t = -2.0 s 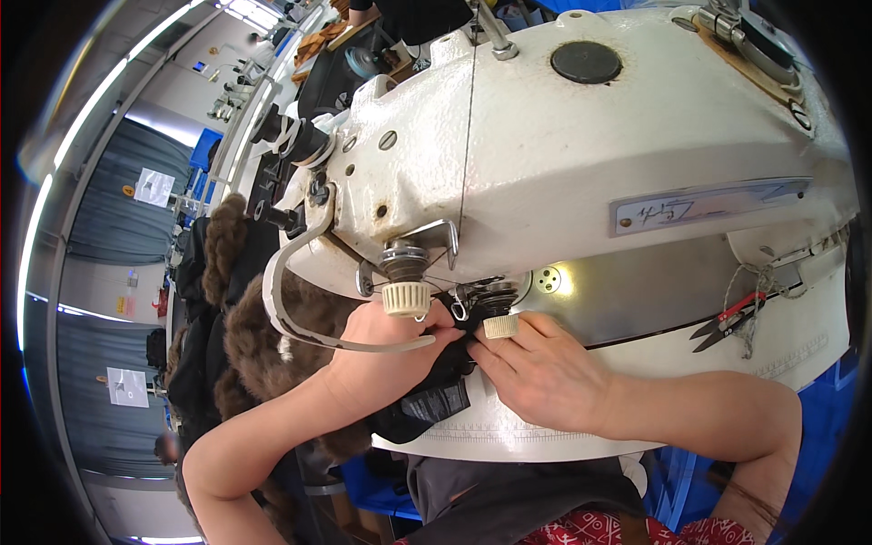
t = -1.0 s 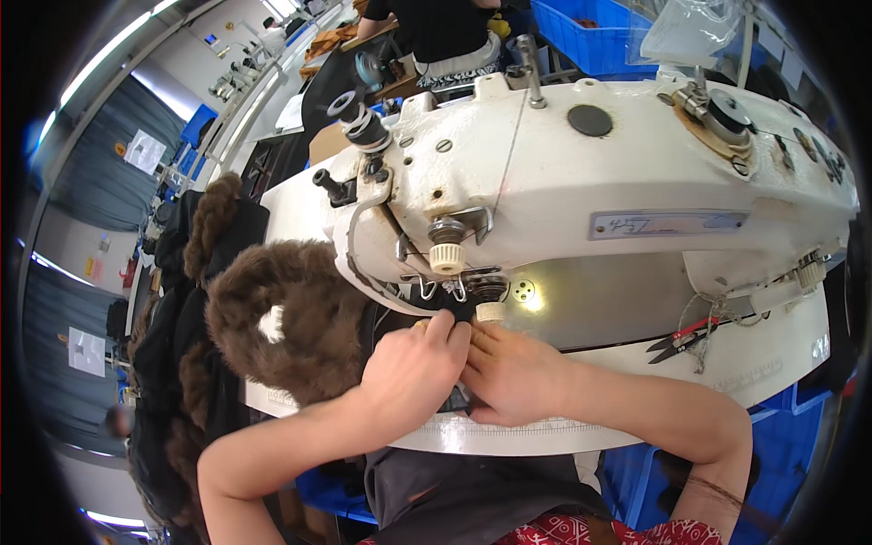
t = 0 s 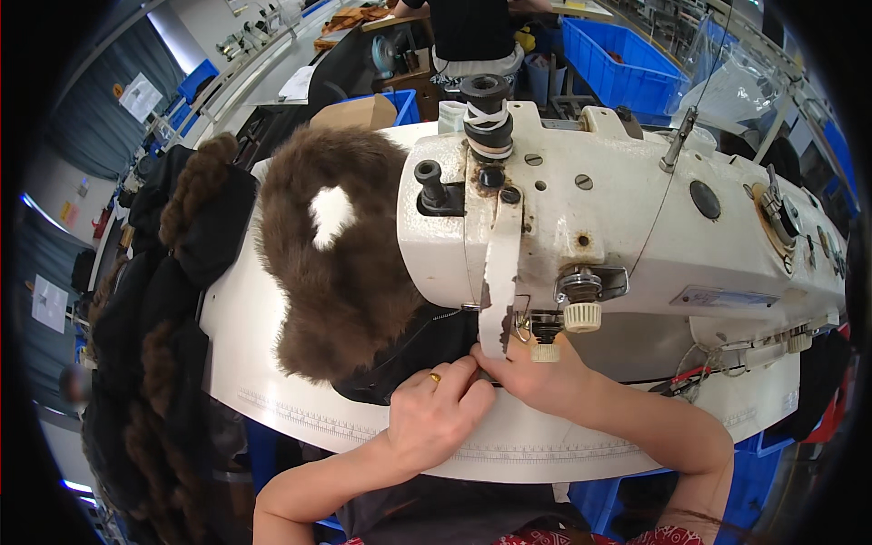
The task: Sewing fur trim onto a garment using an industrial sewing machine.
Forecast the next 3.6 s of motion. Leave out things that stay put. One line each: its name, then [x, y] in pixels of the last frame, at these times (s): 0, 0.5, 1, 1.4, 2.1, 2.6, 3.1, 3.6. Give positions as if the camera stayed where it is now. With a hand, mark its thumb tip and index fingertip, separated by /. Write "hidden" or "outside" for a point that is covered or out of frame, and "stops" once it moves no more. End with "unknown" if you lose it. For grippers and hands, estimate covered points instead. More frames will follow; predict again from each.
black hat with brown fur trim: [357, 279] [349, 296] [343, 442] [357, 418] [361, 416] [369, 407] [362, 409] [346, 454]
left hand: [470, 399]/[474, 392] [456, 384]/[481, 352] [466, 374]/[452, 371] [468, 354]/[458, 363] [465, 355]/[441, 367] [471, 336]/[457, 335] [454, 358]/[467, 349] [449, 386]/[454, 373]
right hand: [495, 369]/[485, 354] [505, 390]/[504, 371] [507, 395]/[498, 371] [514, 387]/[498, 362] [518, 385]/[497, 354] [509, 362]/[494, 335] [500, 352]/[491, 336] [494, 350]/[497, 342]

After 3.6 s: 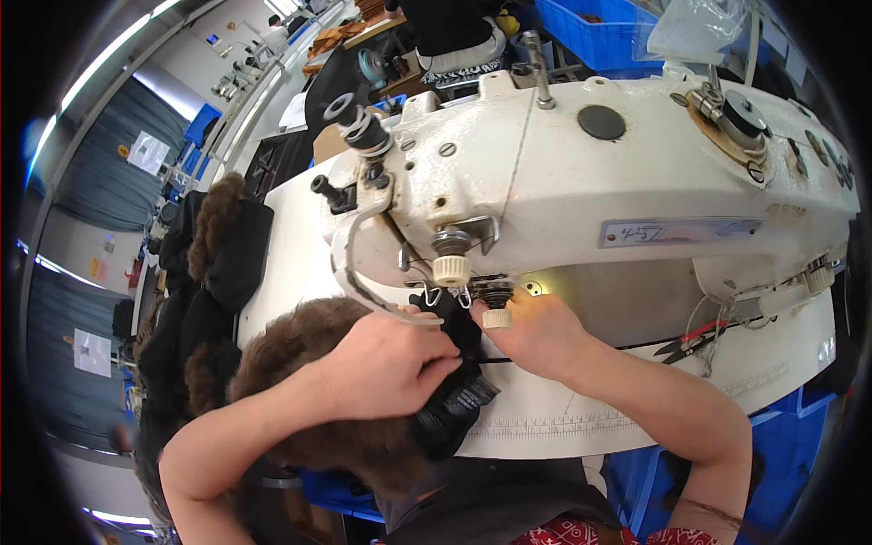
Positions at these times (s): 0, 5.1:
right hand: [495, 329]/[495, 320] [470, 391]/[453, 364]

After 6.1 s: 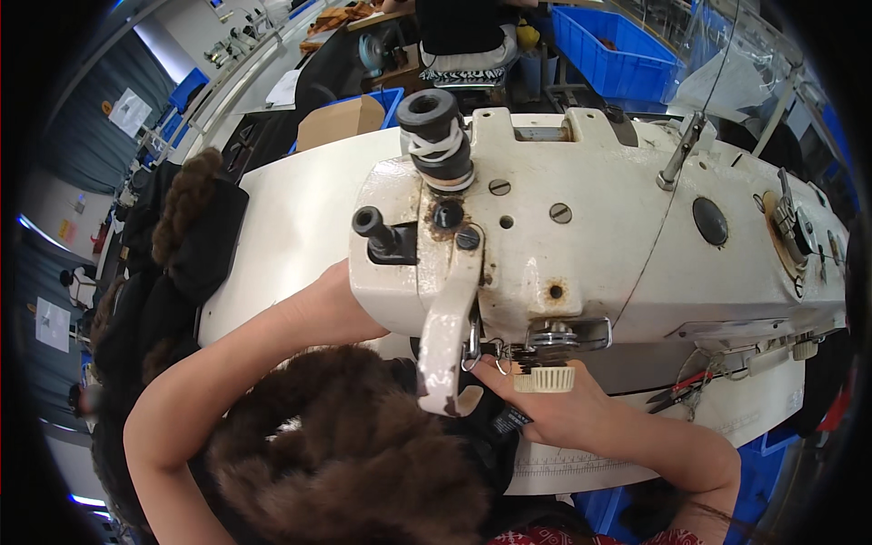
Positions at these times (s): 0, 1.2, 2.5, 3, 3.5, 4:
black hat with brown fur trim: [361, 450] [366, 502] [365, 481] [382, 476] [378, 462] [357, 447]
left hand: [431, 333]/[447, 311] [472, 440]/[468, 382] [475, 416]/[461, 375] [477, 423]/[478, 375] [439, 391]/[438, 366] [440, 346]/[431, 332]
right hand: [516, 408]/[492, 377] [509, 402]/[486, 364] [512, 400]/[518, 389] [518, 381]/[512, 353] [510, 393]/[493, 355] [497, 410]/[471, 368]

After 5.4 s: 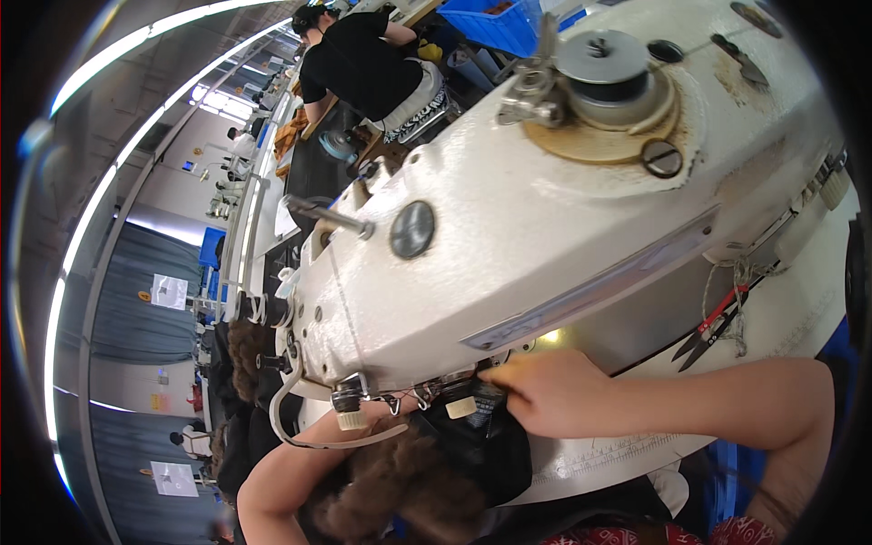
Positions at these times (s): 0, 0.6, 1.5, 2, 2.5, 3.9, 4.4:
black hat with brown fur trim: [416, 474] [426, 471] [426, 489] [434, 479] [476, 488] [391, 485] [376, 492]
left hand: [453, 403]/[460, 385] [446, 403]/[465, 384] [465, 392]/[492, 377] [449, 377]/[450, 350] [483, 391]/[482, 354] [453, 396]/[463, 372] [448, 428]/[425, 386]
right hand: [516, 396]/[495, 368] [508, 400]/[490, 383] [550, 405]/[538, 380] [518, 474]/[502, 449] [497, 406]/[521, 394] [475, 443]/[485, 413] [455, 432]/[456, 395]

